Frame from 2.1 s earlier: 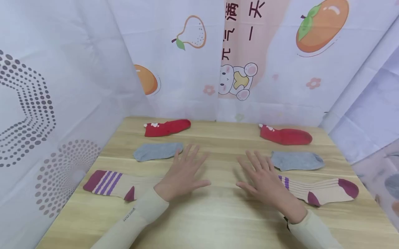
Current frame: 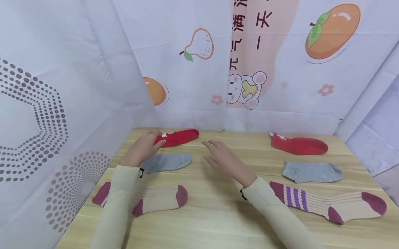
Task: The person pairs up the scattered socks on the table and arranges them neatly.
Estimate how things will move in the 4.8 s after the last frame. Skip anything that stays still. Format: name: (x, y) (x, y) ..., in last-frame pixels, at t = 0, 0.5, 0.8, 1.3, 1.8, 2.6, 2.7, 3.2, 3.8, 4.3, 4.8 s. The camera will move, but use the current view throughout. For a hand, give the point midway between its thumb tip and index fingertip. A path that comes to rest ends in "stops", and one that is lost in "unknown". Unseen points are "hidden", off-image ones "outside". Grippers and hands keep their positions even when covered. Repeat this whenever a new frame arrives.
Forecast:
red sock with white decoration: (176, 138) (176, 138) (176, 138) (176, 138) (177, 143) (176, 146) (175, 146) (175, 142) (177, 137) (190, 142) (199, 146)
left hand: (161, 140) (158, 136) (158, 137) (159, 143) (163, 146) (158, 145) (157, 145) (153, 138) (154, 133) (166, 138) (173, 142)
right hand: (203, 150) (194, 142) (190, 140) (187, 145) (189, 139) (190, 144) (189, 143) (193, 136) (200, 130) (215, 137) (226, 140)

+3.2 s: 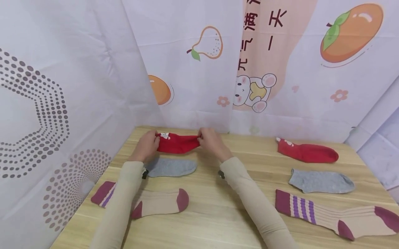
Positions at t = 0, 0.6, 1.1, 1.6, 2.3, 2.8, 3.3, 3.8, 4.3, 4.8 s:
red sock with white decoration: (178, 143) (180, 139) (193, 145) (203, 150) (218, 163) (223, 179) (231, 195) (232, 207) (231, 210) (233, 210)
left hand: (156, 137) (157, 133) (169, 139) (176, 144) (187, 154) (190, 168) (198, 183) (200, 195) (201, 201) (202, 201)
right hand: (197, 138) (204, 132) (219, 140) (231, 144) (248, 162) (255, 178) (261, 194) (259, 200) (259, 205) (261, 204)

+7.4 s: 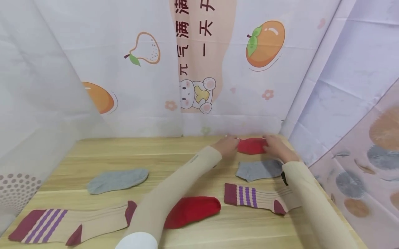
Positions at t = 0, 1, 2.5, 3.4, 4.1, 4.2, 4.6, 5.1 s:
red sock with white decoration: (252, 146) (241, 149) (239, 153) (229, 154) (216, 163) (214, 164) (203, 170) (184, 189)
left hand: (236, 148) (221, 147) (213, 152) (203, 154) (188, 163) (186, 165) (173, 175) (155, 195)
right hand: (264, 142) (262, 150) (265, 154) (258, 154) (244, 161) (242, 162) (235, 165) (218, 183)

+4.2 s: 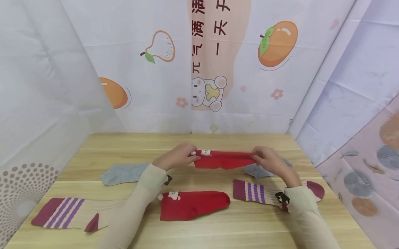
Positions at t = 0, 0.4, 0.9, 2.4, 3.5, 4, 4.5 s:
red sock with white decoration: (224, 160) (215, 165) (197, 182) (198, 202) (198, 187) (198, 176) (199, 165)
left hand: (197, 161) (185, 169) (168, 188) (186, 219) (185, 205) (188, 190) (190, 177)
right hand: (252, 159) (244, 162) (228, 178) (206, 212) (207, 196) (207, 182) (207, 169)

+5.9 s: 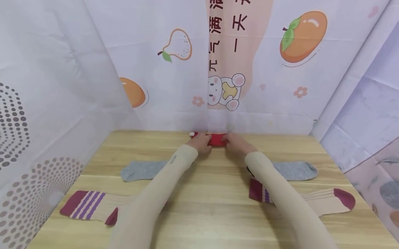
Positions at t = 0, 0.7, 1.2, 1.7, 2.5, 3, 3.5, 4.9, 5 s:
gray ankle sock: (145, 170) (145, 170) (145, 170) (145, 170) (145, 170) (141, 177) (144, 175) (173, 175) (176, 176)
left hand: (209, 145) (207, 147) (193, 162) (155, 154) (131, 165) (132, 170) (131, 171) (149, 173) (151, 174)
right hand: (224, 144) (217, 151) (204, 165) (182, 168) (162, 167) (169, 172) (173, 174) (208, 172) (210, 173)

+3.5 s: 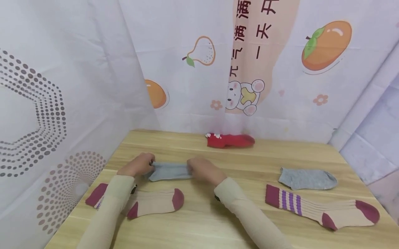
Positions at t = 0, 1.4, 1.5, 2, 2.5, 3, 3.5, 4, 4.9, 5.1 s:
gray ankle sock: (170, 171) (198, 173) (201, 175) (213, 181) (229, 199) (233, 216) (236, 215) (253, 216) stops
left hand: (151, 168) (169, 171) (172, 172) (183, 180) (199, 198) (207, 212) (205, 203) (221, 188) (291, 172) (296, 173)
right hand: (190, 174) (226, 173) (228, 175) (242, 182) (257, 197) (260, 213) (257, 212) (286, 173) (315, 169) (316, 171)

